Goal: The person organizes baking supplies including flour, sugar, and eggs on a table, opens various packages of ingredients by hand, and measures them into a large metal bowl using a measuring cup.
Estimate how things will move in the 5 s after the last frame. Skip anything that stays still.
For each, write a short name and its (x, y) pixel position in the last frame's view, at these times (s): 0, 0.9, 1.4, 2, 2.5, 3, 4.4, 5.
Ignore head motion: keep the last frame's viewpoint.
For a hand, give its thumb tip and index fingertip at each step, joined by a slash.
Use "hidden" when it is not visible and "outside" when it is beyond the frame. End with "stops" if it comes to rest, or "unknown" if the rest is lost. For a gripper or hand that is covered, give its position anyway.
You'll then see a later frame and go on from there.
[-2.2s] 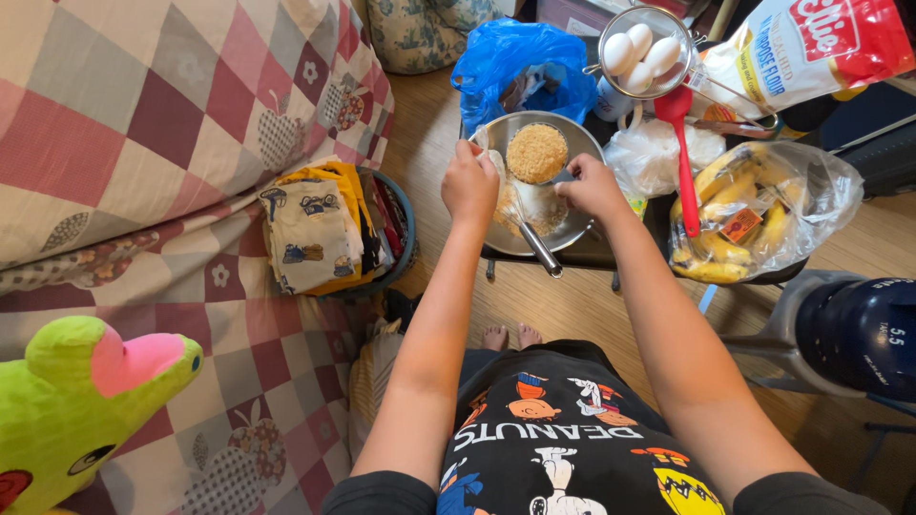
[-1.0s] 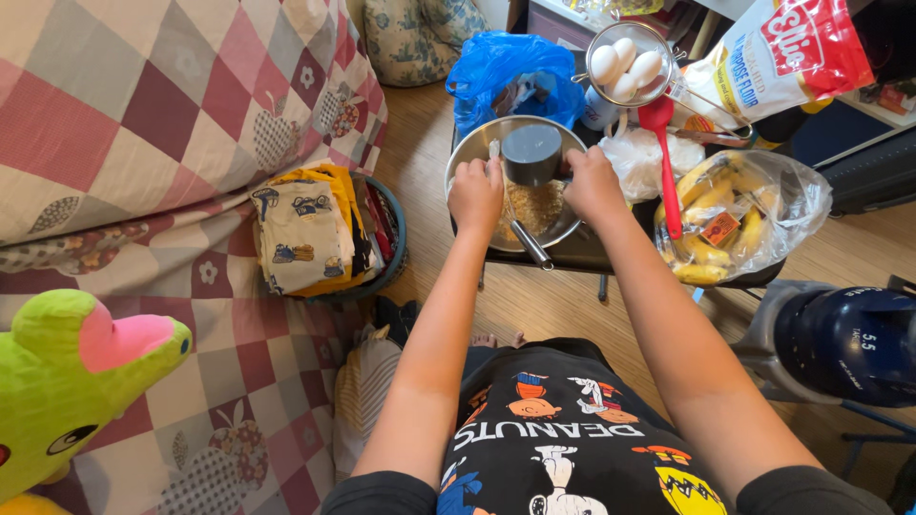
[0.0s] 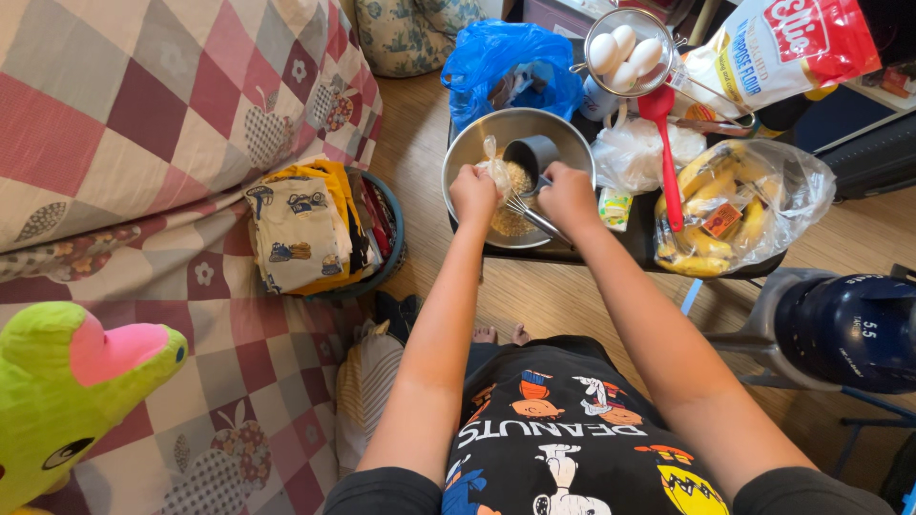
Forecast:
gray metal measuring cup: (531, 162) (537, 163) (526, 171) (520, 153) (529, 159) (554, 165) (543, 152) (545, 158)
left hand: (483, 174)/(485, 177) (497, 193)/(477, 188) (496, 192)/(475, 188) (492, 189)/(477, 177) (494, 183)/(479, 172) (491, 187)/(481, 180) (490, 180)/(483, 172) (490, 151)/(483, 153)
right hand: (548, 185)/(545, 178) (551, 204)/(553, 193) (547, 193)/(549, 189) (540, 193)/(537, 187) (553, 179)/(550, 177) (571, 186)/(572, 183) stops

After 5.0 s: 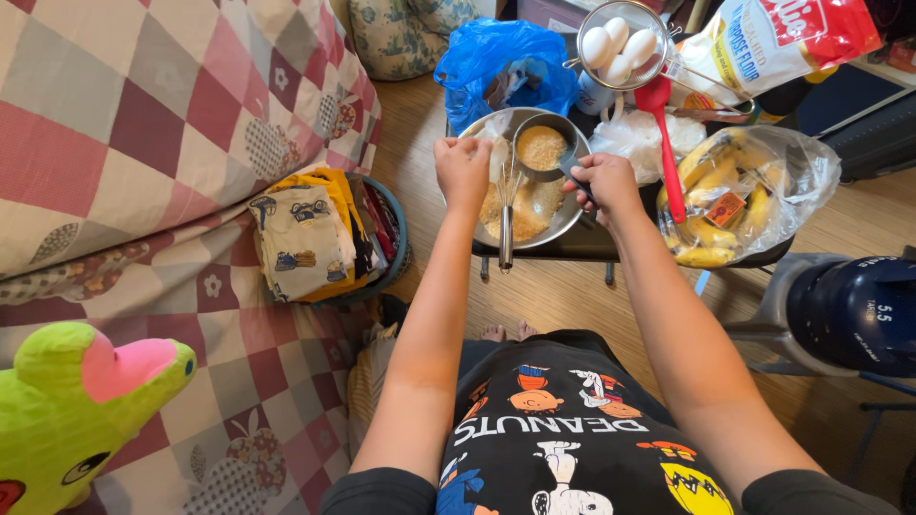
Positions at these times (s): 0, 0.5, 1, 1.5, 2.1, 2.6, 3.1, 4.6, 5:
gray metal measuring cup: (544, 147) (545, 182) (540, 194) (540, 194) (540, 194) (544, 176) (559, 107) (591, 66) (569, 86)
clear plastic sugar bag: (494, 147) (507, 147) (524, 143) (501, 140) (518, 154) (509, 145) (519, 151) (547, 162) (541, 167)
left hand: (488, 142)/(481, 145) (497, 144)/(491, 143) (516, 143)/(505, 143) (518, 159)/(517, 156) (499, 158)/(500, 156) (491, 139)/(493, 136) (517, 136)/(520, 125) (536, 128)/(547, 128) (537, 137)/(538, 122)
right hand: (575, 168)/(575, 168) (569, 190)/(582, 186) (531, 146)/(537, 154) (542, 146)/(543, 149) (532, 164)/(553, 154) (563, 193)/(574, 187) (585, 136)/(590, 143) (603, 112)/(600, 110) (592, 127)/(589, 127)

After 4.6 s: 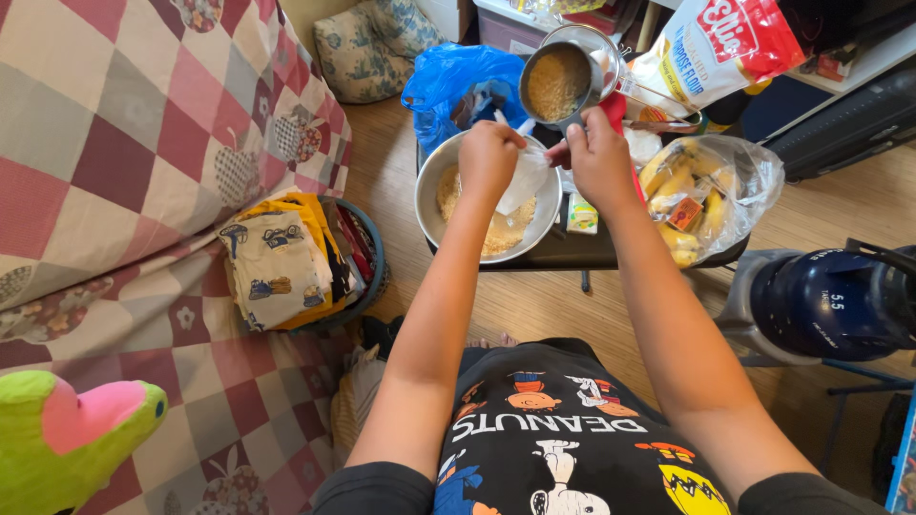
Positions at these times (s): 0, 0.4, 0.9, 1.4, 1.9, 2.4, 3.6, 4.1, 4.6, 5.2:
gray metal measuring cup: (558, 83) (539, 102) (538, 115) (534, 115) (525, 120) (519, 124) (520, 123) (524, 124) (533, 104) (589, 32)
clear plastic sugar bag: (522, 175) (517, 180) (511, 182) (509, 181) (504, 187) (503, 185) (506, 182) (510, 188) (511, 189) (539, 145)
left hand: (510, 143)/(520, 143) (512, 152)/(511, 138) (501, 152)/(504, 135) (502, 155)/(498, 129) (496, 158)/(494, 131) (494, 158)/(495, 129) (488, 159)/(495, 131) (495, 172)/(506, 141) (497, 161)/(501, 158) (528, 112)/(498, 92)
right hand: (572, 126)/(569, 124) (563, 140)/(560, 140) (556, 158)/(559, 145) (554, 162)/(555, 148) (549, 168)/(549, 157) (545, 169)/(544, 160) (546, 170)/(547, 162) (523, 169)/(530, 178) (532, 160)/(538, 168) (573, 96)/(580, 107)

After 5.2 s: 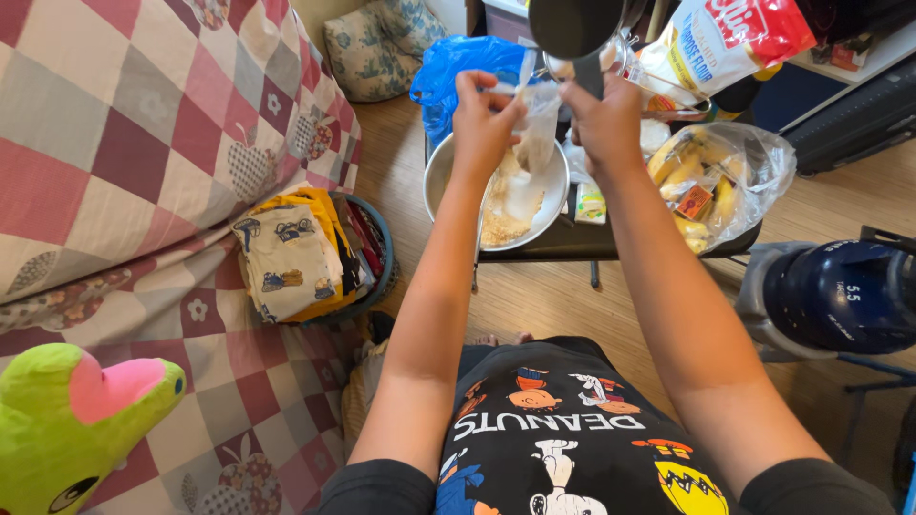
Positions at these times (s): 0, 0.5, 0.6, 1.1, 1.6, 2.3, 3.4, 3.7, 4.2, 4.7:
gray metal measuring cup: (575, 20) (547, 37) (551, 57) (505, 186) (493, 203) (507, 186) (503, 174) (505, 164) (534, 91) (545, 49)
clear plastic sugar bag: (534, 136) (522, 139) (513, 144) (465, 139) (465, 139) (465, 139) (465, 139) (456, 142) (505, 150) (519, 156)
left hand: (522, 104)/(491, 85) (501, 90)/(488, 90) (500, 97)/(490, 92) (464, 200)/(455, 185) (455, 192)/(455, 194) (470, 189)/(461, 189) (445, 167)/(417, 131) (450, 170)/(420, 134) (486, 102)/(487, 111) (521, 108)/(507, 83)
right hand: (564, 86)/(572, 96) (550, 91)/(561, 93) (557, 97)/(575, 91) (537, 199)/(531, 193) (526, 211)/(518, 205) (532, 194)/(534, 188) (542, 182)/(542, 184) (542, 178)/(543, 178) (576, 126)/(574, 126) (569, 90)/(576, 90)

